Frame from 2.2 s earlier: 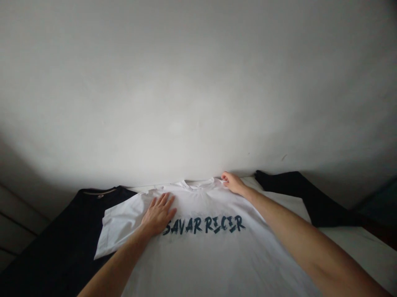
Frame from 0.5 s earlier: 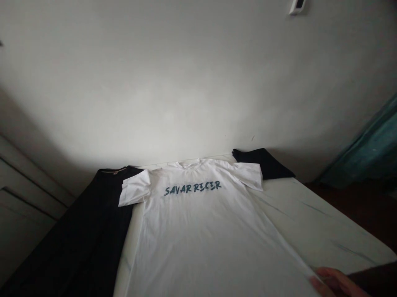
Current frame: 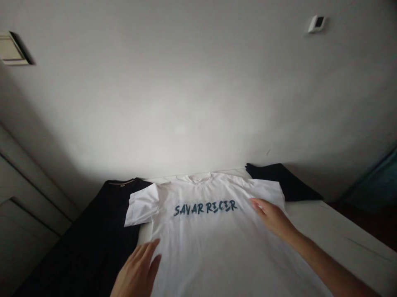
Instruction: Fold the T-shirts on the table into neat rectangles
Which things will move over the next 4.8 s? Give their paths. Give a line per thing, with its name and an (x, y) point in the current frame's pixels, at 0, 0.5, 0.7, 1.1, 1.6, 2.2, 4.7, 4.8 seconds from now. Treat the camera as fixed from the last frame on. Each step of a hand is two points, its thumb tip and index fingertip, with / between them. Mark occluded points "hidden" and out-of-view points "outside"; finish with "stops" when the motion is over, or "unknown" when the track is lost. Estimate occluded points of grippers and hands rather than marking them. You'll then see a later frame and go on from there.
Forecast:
white T-shirt with dark lettering: (211, 235) (207, 216) (207, 215) (207, 213) (209, 217) (212, 235) (210, 228) (210, 225)
left hand: (162, 240)/(166, 227) (181, 175)/(180, 180) (184, 177)/(182, 180) (183, 176)/(185, 175) (195, 191)/(194, 183) (180, 243)/(179, 225) (157, 187)/(159, 186) (163, 179)/(165, 182)
right hand: (254, 205)/(248, 202) (213, 170)/(214, 174) (212, 174)/(211, 175) (212, 173)/(211, 173) (209, 189)/(207, 181) (208, 188)/(206, 180) (219, 175)/(217, 176) (227, 174)/(227, 177)

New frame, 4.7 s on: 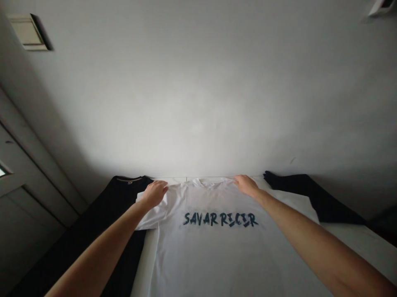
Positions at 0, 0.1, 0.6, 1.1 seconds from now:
white T-shirt with dark lettering: (223, 242) (223, 238) (222, 231) (221, 231)
left hand: (166, 188)/(168, 187) (173, 180)/(174, 183) (182, 181)/(180, 183) (180, 177)/(182, 174)
right hand: (234, 181)/(231, 182) (243, 180)/(243, 184) (237, 181)/(236, 184) (238, 178)/(233, 176)

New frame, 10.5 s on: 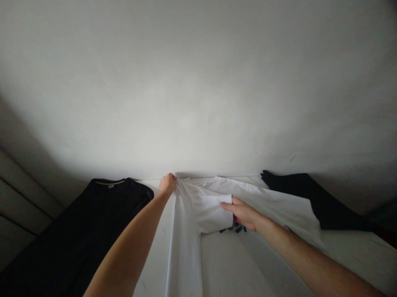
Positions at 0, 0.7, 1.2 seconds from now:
right hand: (217, 204)/(217, 202) (218, 220)/(215, 210) (219, 227)/(221, 211)

